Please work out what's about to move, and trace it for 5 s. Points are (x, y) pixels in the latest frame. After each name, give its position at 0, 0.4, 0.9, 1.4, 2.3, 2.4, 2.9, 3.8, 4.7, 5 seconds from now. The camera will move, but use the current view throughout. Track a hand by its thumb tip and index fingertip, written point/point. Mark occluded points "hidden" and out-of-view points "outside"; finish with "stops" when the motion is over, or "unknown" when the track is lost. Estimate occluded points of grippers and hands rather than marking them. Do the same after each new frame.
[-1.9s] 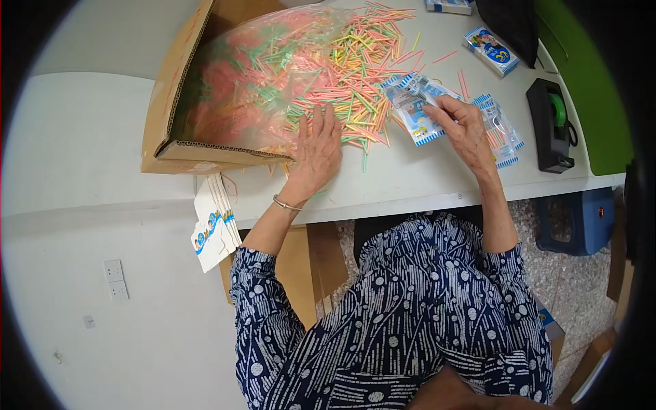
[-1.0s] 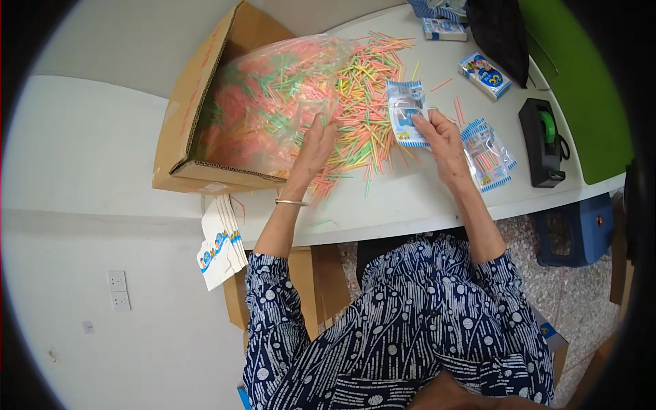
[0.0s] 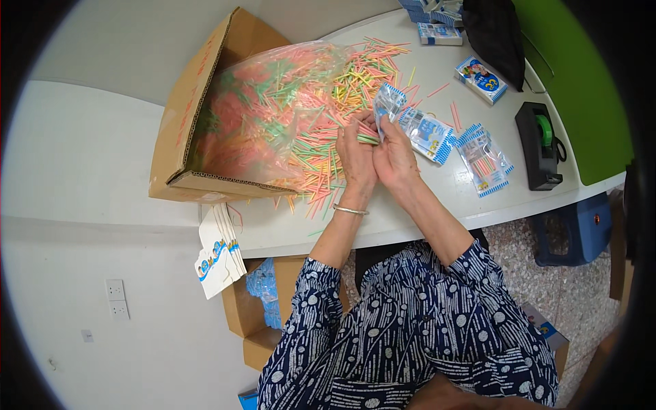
blue and clear plastic packet: (388, 107) (386, 105) (376, 110) (389, 150) (395, 156) (391, 154) (394, 151) (408, 150) (462, 165) (477, 149)
bunch of colorful thin straws: (358, 131) (359, 132) (330, 116) (327, 111) (361, 129) (360, 123) (348, 118) (394, 157) hidden hidden
left hand: (353, 115)/(365, 114) (356, 122)/(368, 123) (325, 110)/(337, 107) (318, 94)/(345, 97) (367, 119)/(387, 118) (359, 114)/(379, 116) (336, 101)/(338, 102) (373, 134)/(372, 113) (401, 143)/(394, 125) (413, 134)/(397, 121)
right hand: (386, 114)/(376, 109) (385, 115)/(375, 109) (386, 115)/(380, 109) (397, 150)/(402, 161) (398, 155)/(394, 159) (396, 156)/(390, 156) (398, 151)/(394, 157) (401, 148)/(389, 142) (457, 170)/(461, 170) (474, 160)/(481, 137)

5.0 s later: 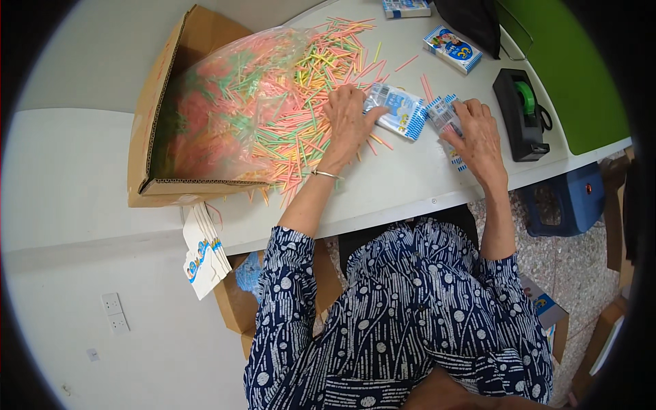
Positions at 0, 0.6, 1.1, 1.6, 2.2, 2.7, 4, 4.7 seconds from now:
blue and clear plastic packet: (398, 111) (372, 108) (374, 169) (403, 125) (400, 118) (365, 88) (336, 95) (348, 130)
bunch of colorful thin straws: hidden hidden hidden hidden hidden (297, 97) (296, 103) (280, 96)
left hand: (382, 112)/(363, 100) (359, 116)/(352, 108) (351, 159)/(349, 153) (360, 122)/(327, 99) (332, 106)/(325, 99) (295, 84)/(305, 87) (284, 89)/(303, 87) (266, 79)/(283, 78)
right hand: (449, 134)/(455, 108) (386, 118)/(390, 107) (380, 158)/(385, 157) (415, 120)/(419, 123) (409, 117)/(414, 120) (368, 95)/(363, 101) (348, 96)/(340, 91) (357, 131)/(355, 135)

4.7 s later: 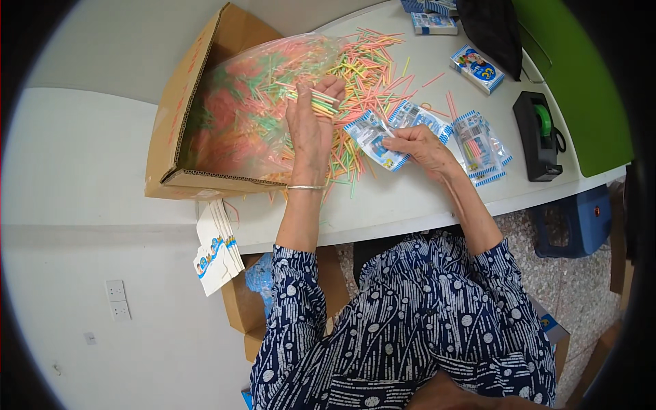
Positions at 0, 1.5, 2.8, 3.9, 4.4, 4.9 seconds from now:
blue and clear plastic packet: (376, 140) (378, 136) (404, 149) (424, 130) (428, 134) (427, 144)
bunch of colorful thin straws: (313, 100) (373, 140) (395, 155) (418, 135) (418, 140) (409, 151)
left hand: (300, 83)/(316, 84) (336, 103)/(344, 100) (394, 134)/(387, 110) (383, 158)/(388, 147) stops
right hand: (384, 142)/(381, 146) (385, 139)/(379, 145) (394, 157)/(401, 162) (418, 137)/(414, 144) (418, 138)/(413, 150) (407, 152)/(408, 165)

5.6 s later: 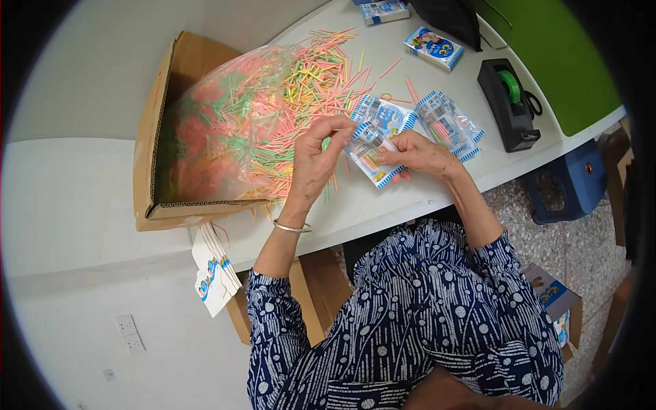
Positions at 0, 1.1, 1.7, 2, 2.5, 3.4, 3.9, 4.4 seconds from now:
blue and clear plastic packet: (373, 155) (398, 177) stops
blue and clear plastic packet: hidden (373, 115) (368, 126) (373, 138) (374, 151) (362, 158) (354, 133) (328, 92)
blue and clear plastic packet: hidden hidden hidden (374, 151) (356, 173) stops
bunch of colorful thin straws: (373, 160) (404, 168) (404, 168) (404, 168) hidden hidden hidden hidden
bunch of colorful thin straws: hidden hidden hidden hidden hidden hidden (296, 109) (308, 117)
left hand: (348, 132)/(350, 122) (366, 143)/(355, 129) (347, 120)/(350, 120) (351, 138)/(350, 135) (348, 142)/(347, 137) (324, 137)/(316, 122) (307, 113)/(303, 115) (287, 103)/(310, 99)
right hand: (375, 159)/(380, 171) (386, 109)/(392, 97) (377, 119)/(385, 119) (387, 120)/(389, 116) (375, 144)/(379, 142) (369, 173)/(378, 170) (362, 133)/(367, 145) (330, 99)/(322, 96)

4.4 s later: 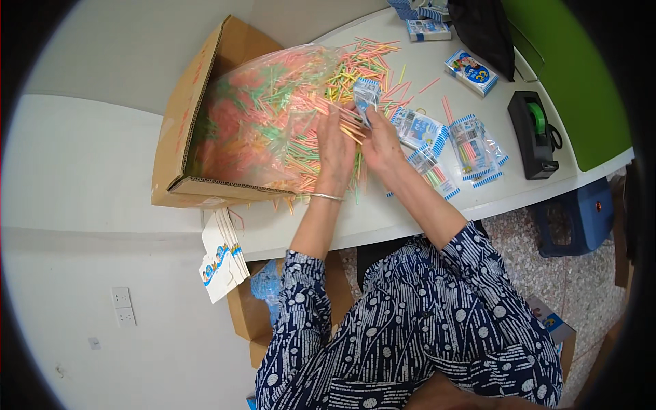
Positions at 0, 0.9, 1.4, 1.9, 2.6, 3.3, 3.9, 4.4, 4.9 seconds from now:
blue and clear plastic packet: (367, 99) (355, 100) (363, 129) (373, 142) (378, 142) (397, 155) (422, 163) (429, 163) (422, 163)
bunch of colorful thin straws: (345, 120) (326, 117) (314, 113) (329, 110) (367, 136) (394, 163) (418, 169) hidden hidden
left hand: (328, 103)/(350, 103) (321, 107)/(329, 118) (303, 97)/(325, 96) (315, 94)/(336, 93) (356, 119)/(360, 109) (396, 146)/(387, 122) (416, 156)/(409, 130) (389, 158)/(381, 139) (383, 159)/(374, 148)
right hand: (368, 106)/(360, 102) (370, 97)/(364, 95) (378, 123)/(375, 128) (386, 140)/(380, 145) (387, 141)/(378, 141) (399, 166)/(395, 164) (419, 171)/(419, 170) (419, 178)/(427, 171) (415, 179)/(424, 173)

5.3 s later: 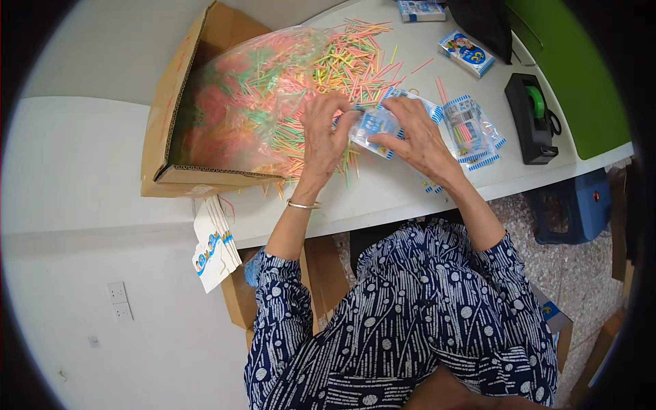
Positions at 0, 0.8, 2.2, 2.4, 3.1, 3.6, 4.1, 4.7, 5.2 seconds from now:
blue and clear plastic packet: (414, 148) (417, 163) stops
blue and clear plastic packet: (375, 129) (380, 147) (375, 120) (380, 81) (351, 78) (348, 74) (349, 91) (356, 128) (360, 133)
bunch of colorful thin straws: hidden hidden hidden (317, 84) (325, 99) (326, 99) (299, 99) (299, 96) (321, 105)
left hand: (355, 117)/(348, 110) (363, 130)/(363, 127) (342, 90)/(336, 79) (321, 80)/(327, 76) (328, 90)/(326, 84) (317, 87)/(318, 84) (298, 89)/(304, 86) (287, 73)/(316, 79) (318, 89)/(347, 94)
right hand: (381, 129)/(388, 109) (391, 147)/(404, 152) (387, 130)/(389, 138) (381, 96)/(372, 97) (346, 83)/(337, 81) (344, 81)/(336, 80) (356, 94)/(352, 96) (365, 132)/(363, 136) (368, 136)/(363, 139)

